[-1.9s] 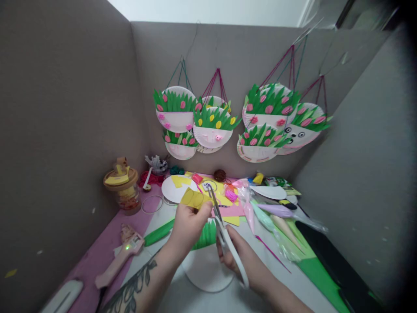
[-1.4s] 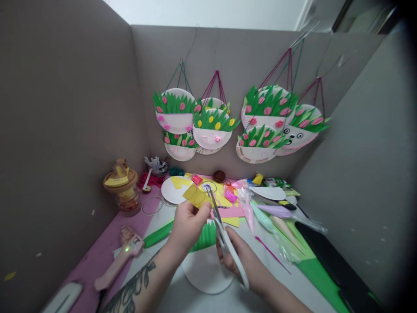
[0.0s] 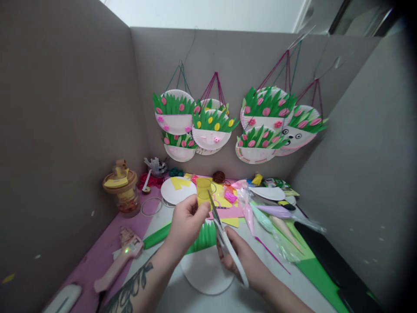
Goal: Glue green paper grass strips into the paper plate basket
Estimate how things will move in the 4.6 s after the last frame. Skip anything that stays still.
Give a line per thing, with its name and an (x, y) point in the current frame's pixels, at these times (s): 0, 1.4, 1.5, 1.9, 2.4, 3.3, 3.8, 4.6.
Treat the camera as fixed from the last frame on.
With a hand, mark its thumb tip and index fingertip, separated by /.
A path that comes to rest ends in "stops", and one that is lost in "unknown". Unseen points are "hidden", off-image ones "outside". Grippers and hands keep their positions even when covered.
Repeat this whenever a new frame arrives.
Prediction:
yellow paper strip: (204, 191) (215, 190) (216, 190) (218, 192) (221, 194) (221, 196) (222, 197) (223, 201)

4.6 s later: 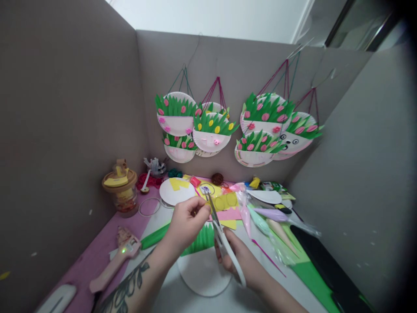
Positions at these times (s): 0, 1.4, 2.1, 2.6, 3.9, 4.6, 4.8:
white-handled scissors: (220, 232) (221, 232) (220, 233) (220, 232) (255, 210) (213, 244) (202, 248)
yellow paper strip: (223, 203) (225, 209) (223, 212) (222, 218) hidden (195, 231) (195, 231)
left hand: (210, 206)/(208, 217) (208, 207)/(209, 216) (208, 207)/(208, 215) (206, 206)/(206, 214) (221, 222)/(210, 196) (185, 248)/(188, 247) (177, 245)/(181, 244)
right hand: (220, 260)/(221, 251) (227, 259)/(220, 249) (227, 262)/(219, 249) (223, 261)/(218, 249) (236, 230)/(240, 223) (218, 262)/(221, 253) (215, 262)/(215, 256)

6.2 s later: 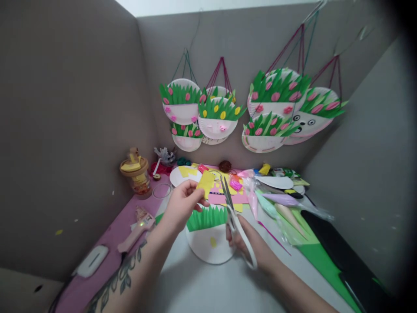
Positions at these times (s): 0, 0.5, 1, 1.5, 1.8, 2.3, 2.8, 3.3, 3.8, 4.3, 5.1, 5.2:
white-handled scissors: (235, 219) (237, 237) stops
yellow paper strip: (205, 184) (218, 198) (215, 201) (217, 202) (217, 201) (217, 201) (218, 201) (220, 203) (220, 203) (222, 205) stops
left hand: (207, 189)/(202, 191) (222, 204)/(218, 206) (221, 206)/(219, 210) (221, 207)/(220, 211) (221, 206)/(219, 210) (220, 206)/(217, 213) stops
right hand: (228, 239)/(233, 235) (237, 266)/(240, 256) (234, 266)/(241, 259) (233, 270)/(238, 261) (231, 268)/(238, 261) (233, 269)/(241, 262) (238, 271)/(240, 261) (239, 271)/(242, 260) (240, 271)/(242, 260) (235, 269)/(241, 260) stops

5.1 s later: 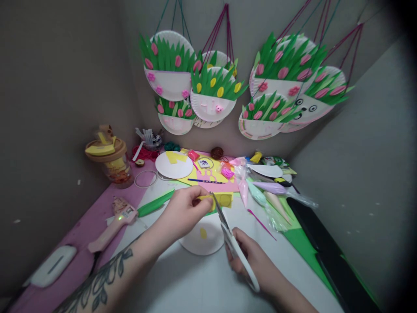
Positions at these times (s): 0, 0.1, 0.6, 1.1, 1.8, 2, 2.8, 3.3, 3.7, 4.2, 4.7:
yellow paper strip: (218, 200) (218, 201) (218, 202) (219, 204) (216, 205) (215, 206) (207, 192) (206, 195) (208, 194) (211, 193) (213, 195)
left hand: (211, 201)/(209, 210) (211, 201)/(208, 211) (211, 202)/(210, 210) (208, 202)/(209, 210) (207, 202)/(207, 210) (207, 201)/(206, 208) (220, 199)/(212, 196) (217, 202)/(210, 209) (215, 201)/(213, 208) (214, 200)/(207, 210) (214, 203)/(208, 213)
right hand: (227, 266)/(234, 255) (227, 265)/(234, 254) (227, 267)/(234, 254) (225, 264)/(233, 255) (225, 266)/(234, 255) (227, 267)/(233, 256) (225, 263)/(234, 252) (231, 267)/(233, 253) (233, 266)/(235, 252) (232, 265)/(234, 252) (235, 265)/(235, 252)

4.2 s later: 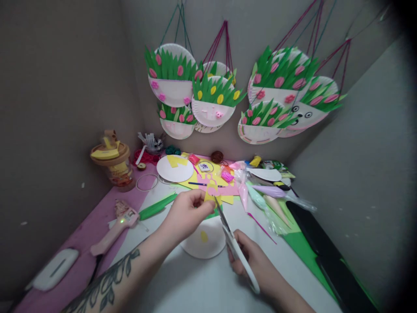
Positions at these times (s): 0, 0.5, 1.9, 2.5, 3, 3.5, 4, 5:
yellow paper strip: (212, 197) (214, 198) (218, 200) (218, 202) stops
left hand: (215, 203)/(209, 213) (216, 206)/(210, 216) (212, 205)/(210, 214) (210, 207)/(209, 214) (210, 207)/(208, 215) (208, 207)/(210, 215) (208, 208)/(209, 216) (211, 204)/(210, 212)

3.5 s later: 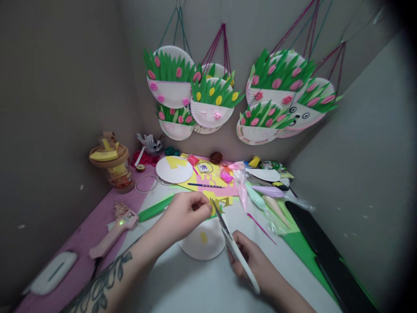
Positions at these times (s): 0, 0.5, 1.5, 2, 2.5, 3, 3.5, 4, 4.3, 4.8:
white-handled scissors: (229, 234) (229, 234) (229, 233) (229, 234) (229, 234) (229, 234) (228, 234) (227, 235) (227, 235) (238, 222)
yellow paper strip: (220, 203) (219, 205) (220, 204) (220, 206) (216, 210) (213, 209) (209, 207) (208, 205) (214, 205) (218, 229)
left hand: (208, 208)/(210, 216) (208, 209)/(209, 217) (210, 205)/(210, 213) (209, 209)/(208, 218) (208, 209)/(208, 216) (208, 209)/(208, 217) (206, 204)/(207, 212) (205, 200)/(206, 208) (204, 200)/(204, 208) (196, 209)/(200, 212)
right hand: (231, 268)/(235, 256) (235, 271)/(235, 257) (231, 268)/(237, 257) (230, 267)/(236, 257) (231, 267)/(236, 256) (231, 268)/(236, 257) (230, 268)/(235, 257) (230, 270)/(236, 259) (232, 271)/(236, 260) (237, 244)/(242, 242)

